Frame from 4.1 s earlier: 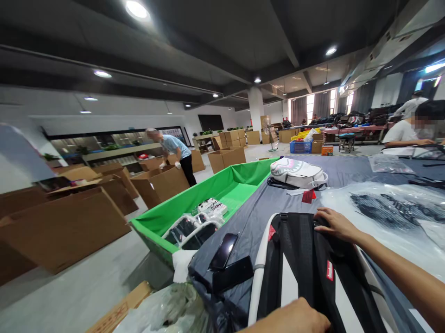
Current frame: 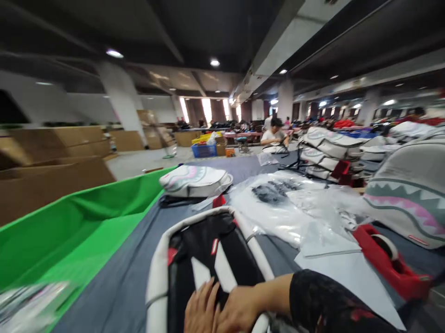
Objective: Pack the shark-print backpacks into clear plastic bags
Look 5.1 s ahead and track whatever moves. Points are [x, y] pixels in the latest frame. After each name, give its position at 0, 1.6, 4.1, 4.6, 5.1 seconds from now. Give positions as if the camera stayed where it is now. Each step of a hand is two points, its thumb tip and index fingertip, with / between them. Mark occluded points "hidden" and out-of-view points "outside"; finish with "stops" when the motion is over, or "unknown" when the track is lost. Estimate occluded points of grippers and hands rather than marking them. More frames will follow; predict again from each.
clear plastic bag with black print: [282, 199] hidden hidden [220, 203] [201, 209]
left hand: [213, 305]/[222, 286] [232, 282]/[221, 257] unknown

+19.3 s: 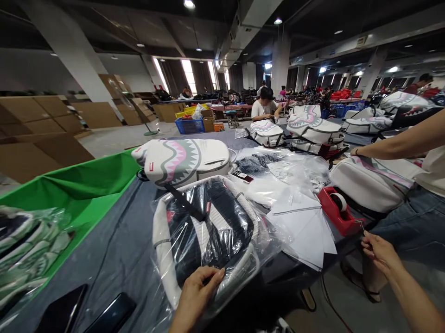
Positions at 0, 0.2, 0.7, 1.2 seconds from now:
strip of clear tape: [362, 228] [320, 240] [223, 263] [228, 265]
left hand: [225, 268]/[222, 282] [224, 269]/[222, 283] [224, 268]/[226, 273] [224, 277]/[222, 272]
right hand: [358, 225]/[369, 237] [324, 235]/[331, 246] [230, 259]/[234, 249] [235, 265]/[242, 254]

